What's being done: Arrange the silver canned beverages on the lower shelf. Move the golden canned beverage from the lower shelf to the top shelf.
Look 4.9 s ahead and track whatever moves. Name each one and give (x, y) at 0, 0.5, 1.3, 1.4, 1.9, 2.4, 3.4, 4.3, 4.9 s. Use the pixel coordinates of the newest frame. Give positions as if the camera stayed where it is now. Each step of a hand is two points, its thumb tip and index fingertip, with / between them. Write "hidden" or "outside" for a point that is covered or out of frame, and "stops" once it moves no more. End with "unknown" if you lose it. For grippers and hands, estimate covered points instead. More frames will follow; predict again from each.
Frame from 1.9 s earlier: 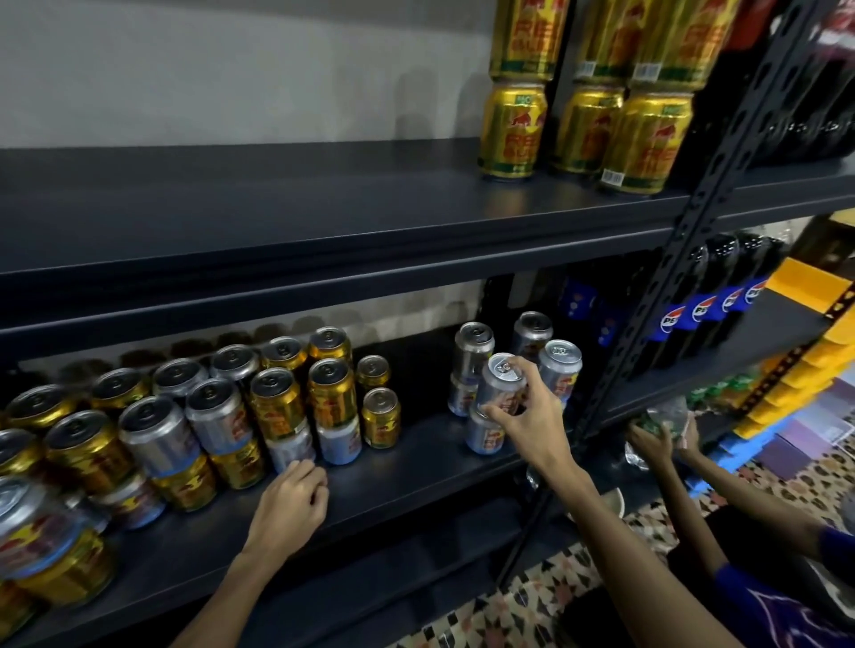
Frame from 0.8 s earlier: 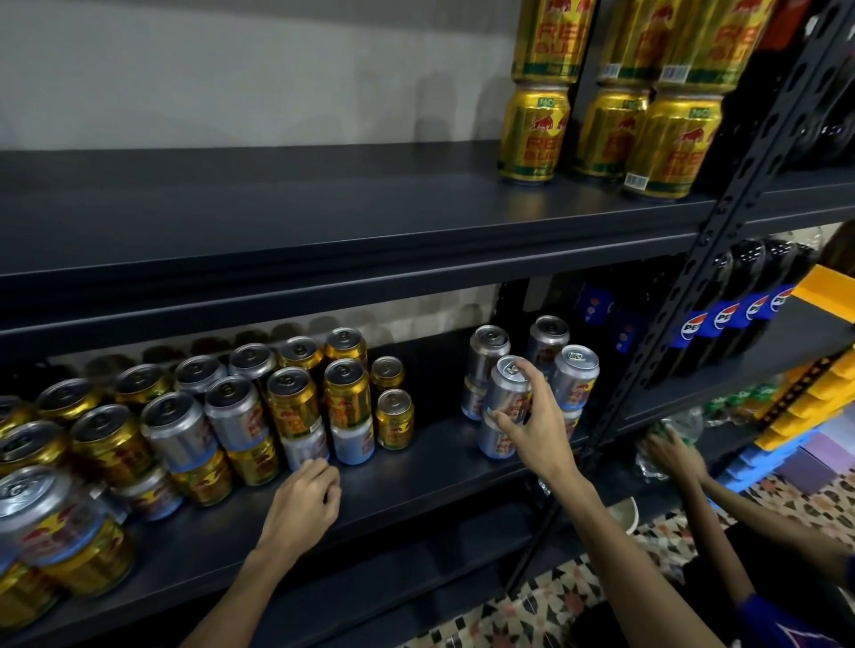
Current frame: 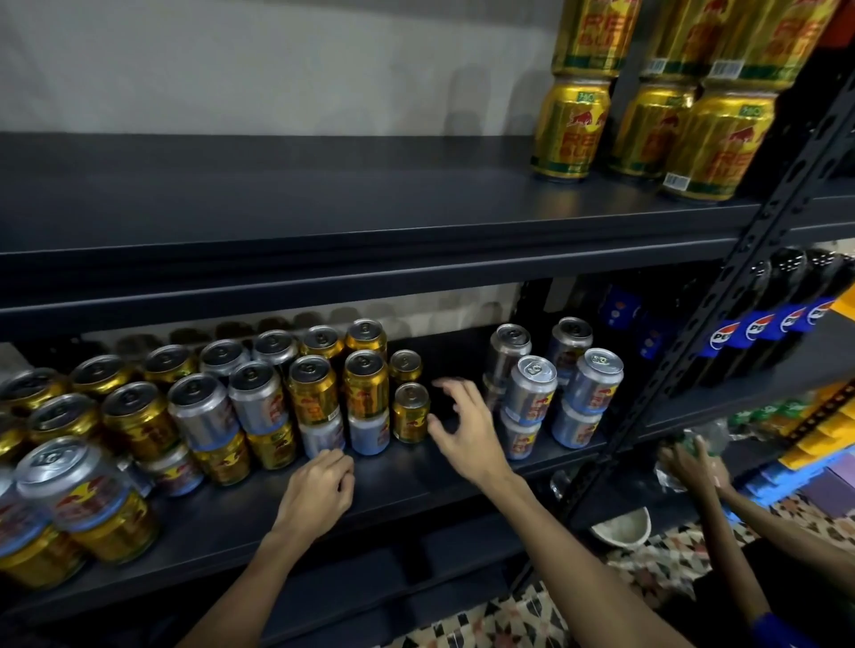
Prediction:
gold Red Bull can: (410, 413) (410, 409) (469, 383) (498, 368) (652, 127) (621, 138) (632, 143) stops
left hand: (343, 474)/(345, 484) (343, 480)/(344, 484) (396, 400)/(404, 405) (412, 364)/(422, 368) (409, 158)/(393, 143) (415, 168)/(399, 170) (418, 167)/(399, 175) (421, 168)/(399, 172) (411, 196)/(392, 198)
right hand: (431, 416)/(433, 382) (398, 435)/(404, 389) (453, 418)/(459, 353) (478, 407)/(494, 325) (607, 172)/(691, 72) (587, 175)/(656, 65) (593, 179)/(681, 67) (600, 184)/(732, 83) (605, 228)/(697, 170)

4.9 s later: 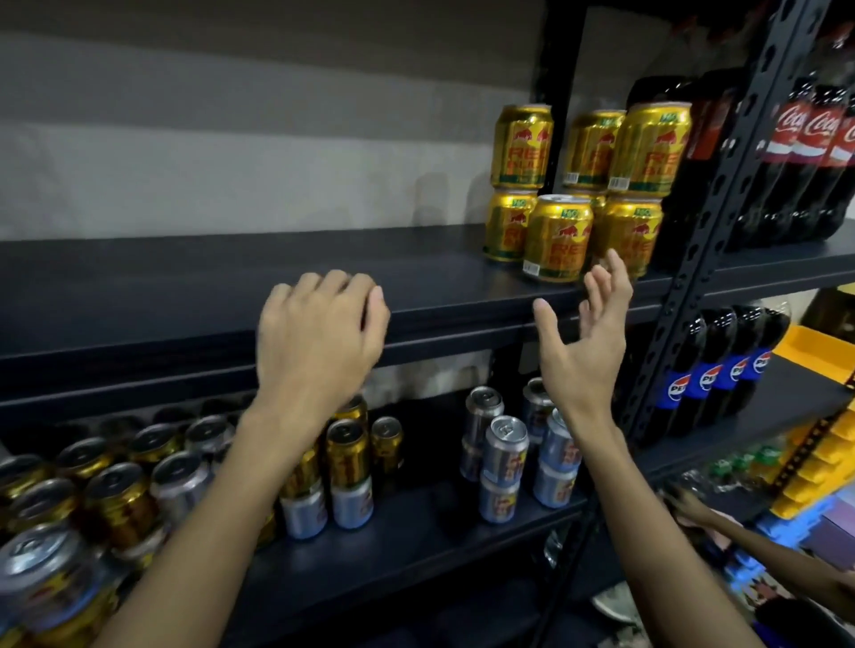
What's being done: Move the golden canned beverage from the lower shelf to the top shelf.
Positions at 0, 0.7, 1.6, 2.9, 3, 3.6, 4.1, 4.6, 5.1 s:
gold Red Bull can: (386, 442) (386, 442) (397, 442) (612, 112) (600, 113) (578, 146) stops
left hand: (377, 287)/(363, 287) (328, 549)/(337, 532) (321, 550)/(326, 545) (348, 249)/(337, 245) (361, 261)/(345, 263) (368, 261)/(348, 269) (368, 259)/(347, 267) (356, 256)/(340, 273) (294, 512)/(303, 492)
right hand: (542, 303)/(607, 256) (390, 468)/(385, 425) (391, 472)/(393, 435) (594, 136)/(630, 50) (582, 133)/(614, 51) (561, 156)/(591, 83) (544, 189)/(620, 93) (547, 203)/(637, 133) (372, 465)/(370, 423)

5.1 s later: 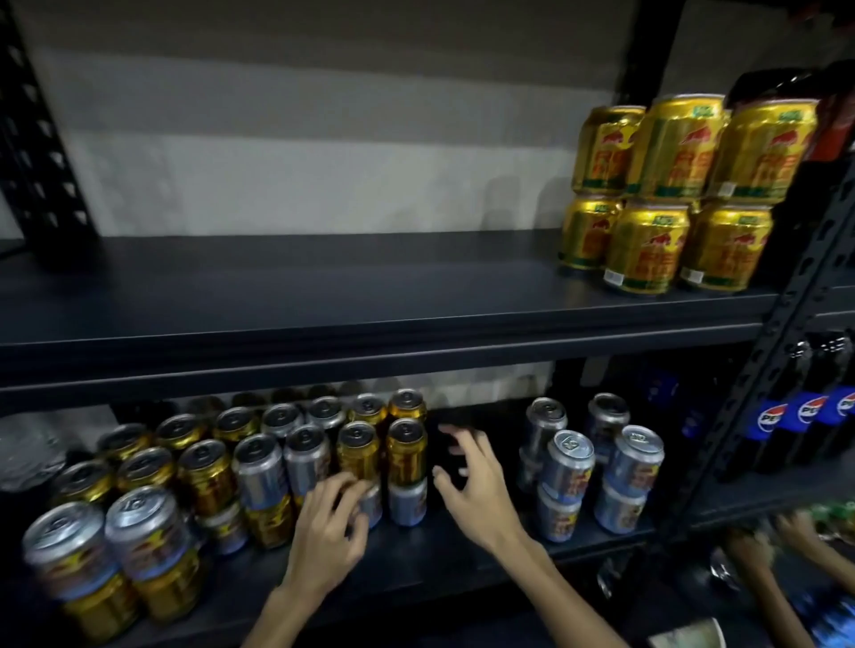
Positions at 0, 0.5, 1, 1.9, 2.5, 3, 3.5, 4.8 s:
gold Red Bull can: (406, 450) (403, 450) (404, 450) (456, 423) (512, 228) stops
left hand: (357, 503)/(365, 484) (350, 531)/(356, 520) (347, 532)/(355, 517) (362, 246)/(356, 237) (382, 267)/(372, 252) (407, 280)/(402, 278) (416, 273)/(406, 276) (393, 286)/(394, 276)
right hand: (434, 466)/(435, 425) (388, 483)/(405, 424) (392, 474)/(403, 422) (435, 465)/(458, 385) (482, 262)/(522, 189) (502, 255)/(531, 193) (520, 265)/(536, 181) (516, 252)/(576, 177)

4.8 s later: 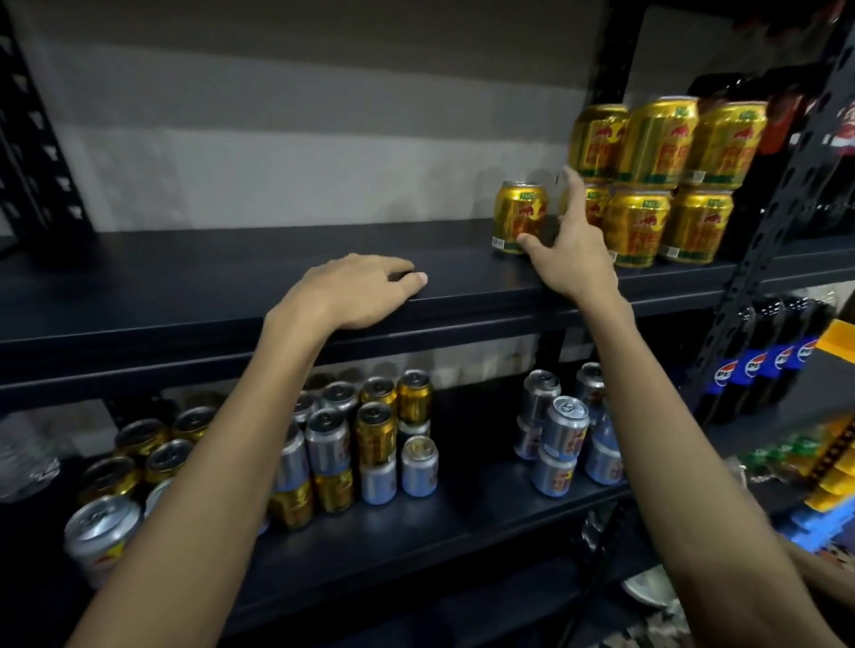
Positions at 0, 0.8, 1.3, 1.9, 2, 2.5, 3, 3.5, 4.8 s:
gold Red Bull can: (414, 397) (414, 397) (414, 397) (413, 394) (417, 393) (445, 384) (464, 412) (555, 264) (528, 141)
left hand: (426, 267)/(417, 259) (368, 466)/(375, 444) (338, 533)/(347, 524) (339, 529)/(345, 524) (340, 529)/(346, 525) (398, 472)/(408, 465) (412, 264)/(401, 236) (416, 258)/(395, 247) (411, 266)/(401, 255)
right hand: (524, 234)/(574, 167) (447, 417)/(451, 382) (421, 431)/(427, 380) (402, 416)/(414, 381) (404, 413)/(419, 377) (426, 408)/(449, 364) (440, 435)/(471, 388) (523, 282)/(583, 222) (497, 146)/(559, 94)

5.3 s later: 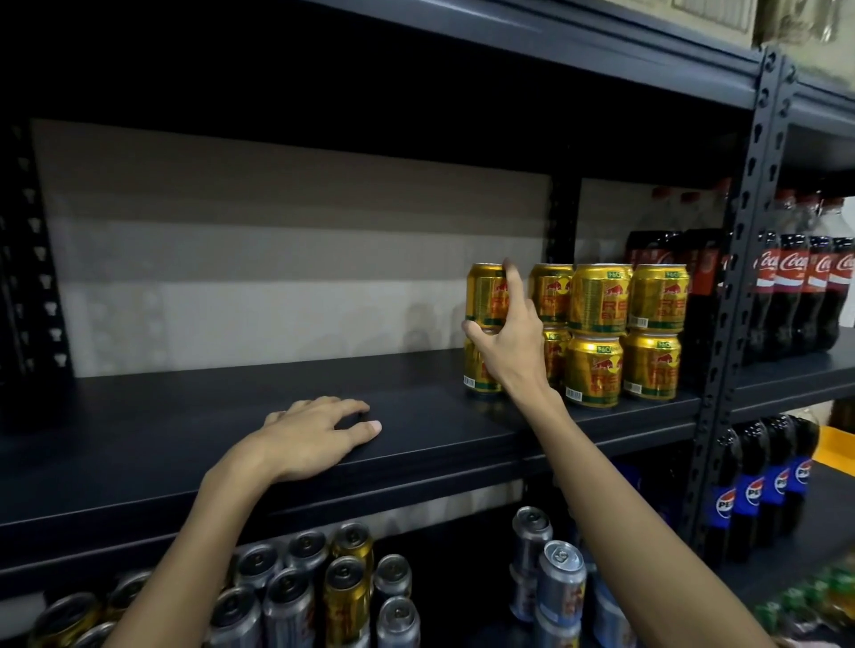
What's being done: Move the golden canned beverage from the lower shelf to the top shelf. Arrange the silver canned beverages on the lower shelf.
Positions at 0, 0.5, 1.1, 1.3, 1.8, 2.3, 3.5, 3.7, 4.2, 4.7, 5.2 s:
silver and blue drink can: (398, 624) (398, 624) (398, 624) (398, 624) (391, 641) (391, 643) (460, 615) (460, 616) (451, 631) stops
left hand: (379, 418)/(374, 402) (356, 401)/(346, 392) outside/(352, 623) outside outside outside outside stops
right hand: (468, 319)/(514, 261) (491, 358)/(537, 311) (439, 584)/(454, 542) (398, 640)/(400, 587) outside/(392, 607) outside/(396, 605) outside/(477, 590) outside/(479, 591) (452, 640)/(481, 581) (399, 597)/(398, 557) (387, 618)/(390, 568)

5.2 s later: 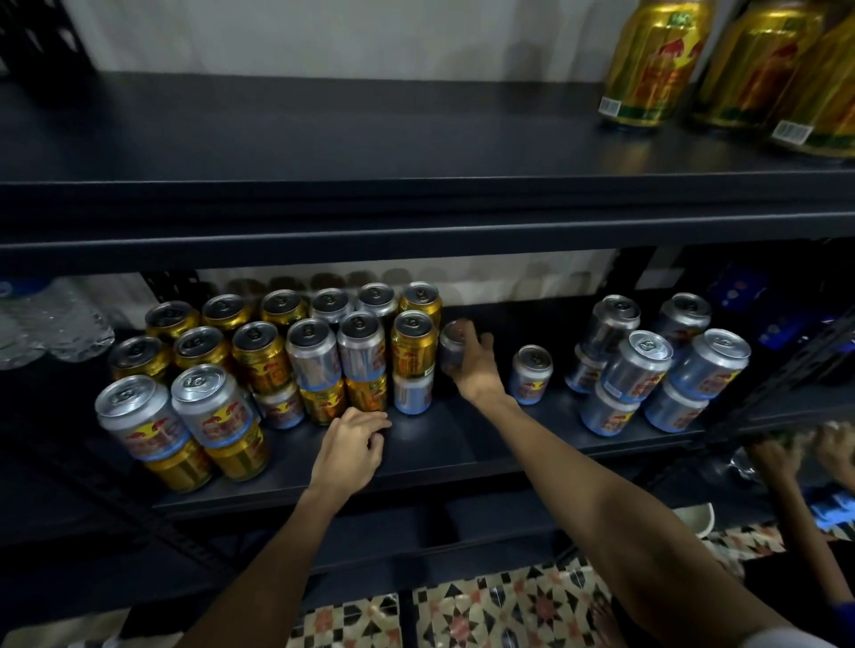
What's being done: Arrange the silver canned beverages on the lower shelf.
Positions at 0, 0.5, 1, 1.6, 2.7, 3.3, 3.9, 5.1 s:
silver and blue drink can: (454, 346) (506, 327) (546, 336) (541, 337) (547, 339) stops
right hand: (449, 368)/(455, 330) (486, 343)/(514, 304) (518, 354)/(556, 315) (520, 361)/(557, 311) (521, 375)/(579, 322) (523, 372)/(580, 317) (530, 366)/(587, 322) (392, 366)/(418, 320)

